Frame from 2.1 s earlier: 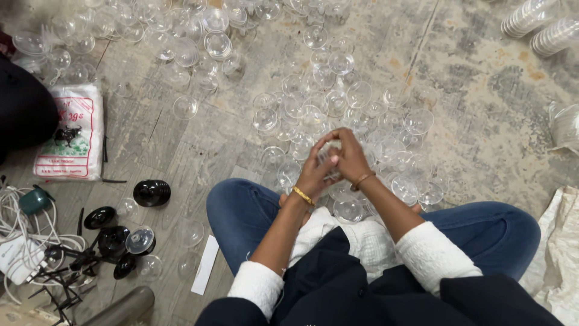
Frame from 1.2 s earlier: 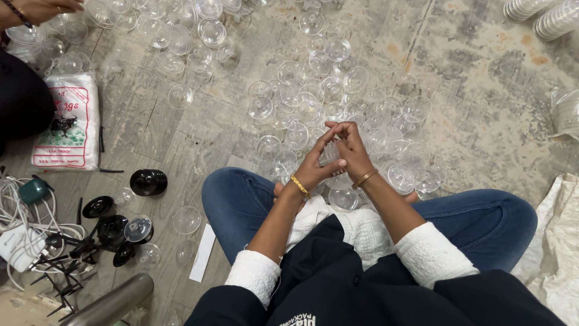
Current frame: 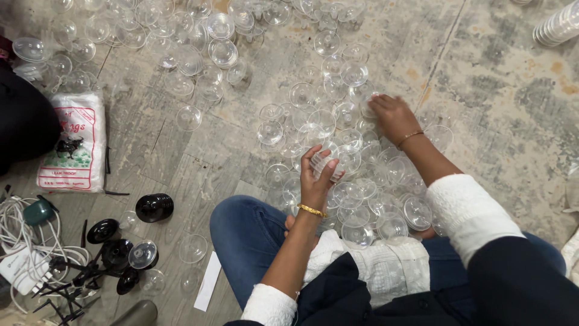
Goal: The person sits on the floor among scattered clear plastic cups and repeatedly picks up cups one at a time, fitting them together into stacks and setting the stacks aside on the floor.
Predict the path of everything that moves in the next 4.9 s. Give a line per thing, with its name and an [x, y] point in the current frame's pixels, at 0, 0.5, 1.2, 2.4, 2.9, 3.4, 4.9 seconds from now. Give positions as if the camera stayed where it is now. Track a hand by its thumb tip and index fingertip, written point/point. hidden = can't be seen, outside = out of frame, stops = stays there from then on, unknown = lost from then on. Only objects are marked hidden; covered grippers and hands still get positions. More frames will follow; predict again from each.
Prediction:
left hand: [332, 164]/[319, 147] [342, 163]/[331, 142] [340, 168]/[327, 146] [334, 172]/[314, 156] [335, 165]/[318, 149] [331, 167]/[322, 149] [330, 163]/[325, 145]
right hand: [378, 114]/[368, 99] [351, 154]/[352, 142] [346, 175]/[339, 157] [356, 88]/[351, 75] [362, 111]/[359, 105] [365, 107]/[363, 95] [348, 159]/[339, 150]

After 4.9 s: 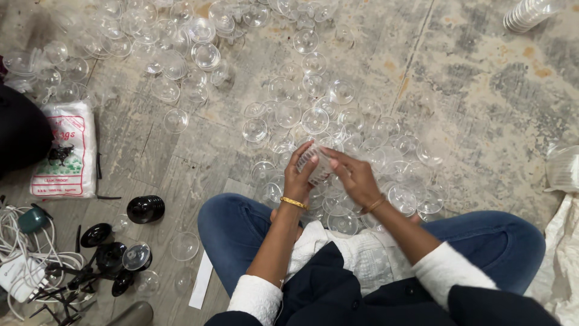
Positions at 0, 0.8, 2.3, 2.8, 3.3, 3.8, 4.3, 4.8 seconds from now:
stack of clear plastic cups: [314, 165] [325, 159] [335, 156] [362, 151] [487, 120] hidden hidden hidden
left hand: [318, 158]/[313, 141] [309, 149]/[318, 139] [314, 145]/[330, 136] [313, 159]/[324, 139] [279, 161]/[292, 152] [289, 149]/[294, 145] [272, 107]/[249, 93] [328, 157]/[317, 137]
right hand: [334, 152]/[326, 145] [347, 164]/[338, 143] [338, 173]/[353, 136] [360, 163]/[378, 135] [486, 122]/[494, 123] [362, 153]/[367, 138] [348, 103]/[373, 76] [320, 156]/[314, 129]

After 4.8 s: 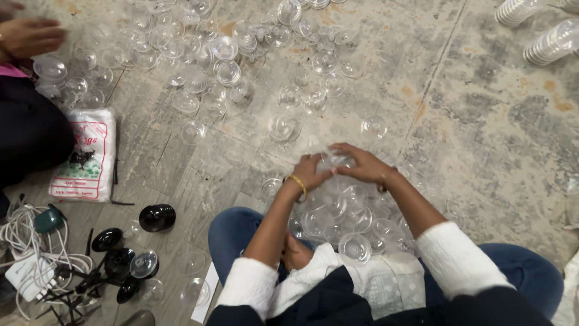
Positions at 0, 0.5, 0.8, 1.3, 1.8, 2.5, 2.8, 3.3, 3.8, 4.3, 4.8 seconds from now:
stack of clear plastic cups: hidden hidden hidden [321, 175] [329, 175] [316, 179] [317, 176] [327, 186] [326, 185] [314, 177] [323, 177]
left hand: [339, 173]/[328, 152] [298, 160]/[288, 154] [338, 158]/[337, 141] [330, 165]/[321, 149] [322, 166]/[313, 150] [316, 170]/[310, 152] [320, 174]/[312, 153] [338, 186]/[329, 157] [335, 183]/[320, 156] [306, 167]/[305, 156] [319, 168]/[319, 156]
right hand: [331, 172]/[326, 145] [376, 178]/[370, 168] [368, 171]/[364, 161] [333, 195]/[330, 178] [336, 187]/[336, 174] [332, 185]/[325, 169] [374, 137]/[371, 130] [331, 176]/[329, 168] [326, 174]/[320, 161] [323, 127]/[318, 116] [339, 178]/[331, 166]

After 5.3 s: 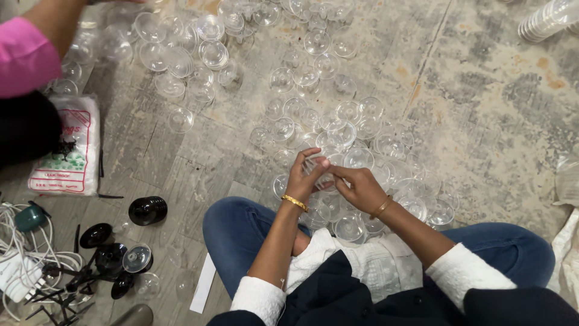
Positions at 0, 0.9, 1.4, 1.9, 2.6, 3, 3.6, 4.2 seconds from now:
stack of clear plastic cups: [318, 172] [310, 165] [290, 161] [318, 160] [318, 164] [314, 156] [316, 159] [333, 161]
left hand: [323, 162]/[316, 150] [314, 155]/[308, 147] [286, 151]/[280, 146] [315, 153]/[309, 138] [324, 160]/[320, 144] [315, 151]/[308, 136] [320, 152]/[314, 137] [335, 155]/[332, 139]
right hand: [334, 180]/[324, 164] [327, 162]/[321, 153] [314, 115]/[307, 105] [334, 146]/[338, 134] [363, 180]/[367, 169] [421, 152]/[422, 141] [403, 154]/[408, 139] [353, 160]/[354, 146]

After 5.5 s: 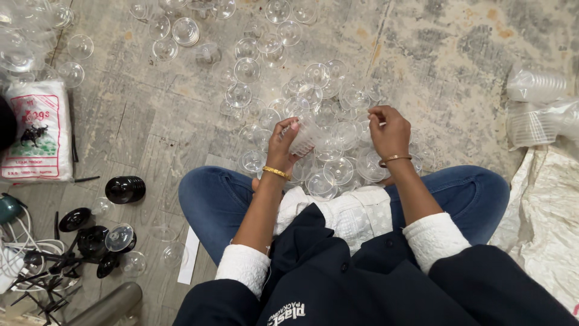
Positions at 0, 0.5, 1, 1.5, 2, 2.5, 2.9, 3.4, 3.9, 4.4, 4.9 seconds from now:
stack of clear plastic cups: [305, 138] [303, 133] [310, 135] [311, 133] [313, 133] [315, 130] [358, 112] [477, 75] hidden hidden hidden
stack of clear plastic cups: hidden hidden hidden hidden hidden hidden hidden hidden [330, 123] [273, 134] [308, 145]
left hand: [296, 126]/[298, 120] [292, 122]/[293, 116] [299, 125]/[300, 119] [292, 118]/[309, 115] [293, 118]/[310, 115] [293, 118]/[309, 115] [287, 125]/[306, 115] [264, 136]/[279, 127] [276, 131]/[283, 125] [272, 127]/[265, 121] [300, 130]/[301, 124]
right hand: [367, 117]/[367, 107] [365, 130]/[358, 124] [343, 113]/[338, 105] [334, 136]/[332, 120] [329, 140]/[332, 119] [321, 145]/[330, 111] [350, 127]/[369, 96] [459, 83]/[489, 79] [350, 118]/[345, 100] [335, 120]/[333, 105] [321, 139]/[318, 128]

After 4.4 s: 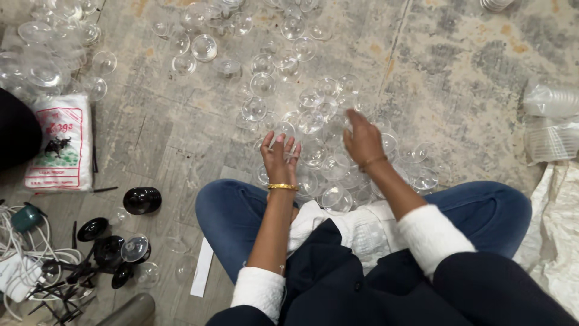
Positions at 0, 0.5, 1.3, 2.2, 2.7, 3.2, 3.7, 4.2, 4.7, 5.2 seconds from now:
stack of clear plastic cups: [283, 145] [318, 155] [316, 165] [363, 161] [329, 153] [326, 155] [308, 159] [299, 153] [312, 149] [294, 146]
small bunch of nested clear cups: [229, 68] [229, 68] [229, 68] [224, 76] [315, 148] [317, 151] [297, 150] [289, 147] [305, 149] [293, 150]
left hand: [283, 138]/[275, 132] [311, 141]/[311, 135] [305, 149]/[311, 147] [240, 89]/[224, 69] [310, 144]/[310, 137] [318, 153]/[318, 145] [301, 151]/[299, 141] [308, 149]/[293, 137] [317, 151]/[304, 131] [306, 143]/[295, 131]
right hand: [345, 131]/[343, 116] [332, 150]/[328, 140] [319, 177]/[317, 157] [366, 170]/[365, 154] [335, 158]/[337, 138] [331, 162]/[334, 143] [317, 164]/[312, 146] [310, 126]/[306, 115] [326, 150]/[325, 138] [336, 145]/[340, 130]

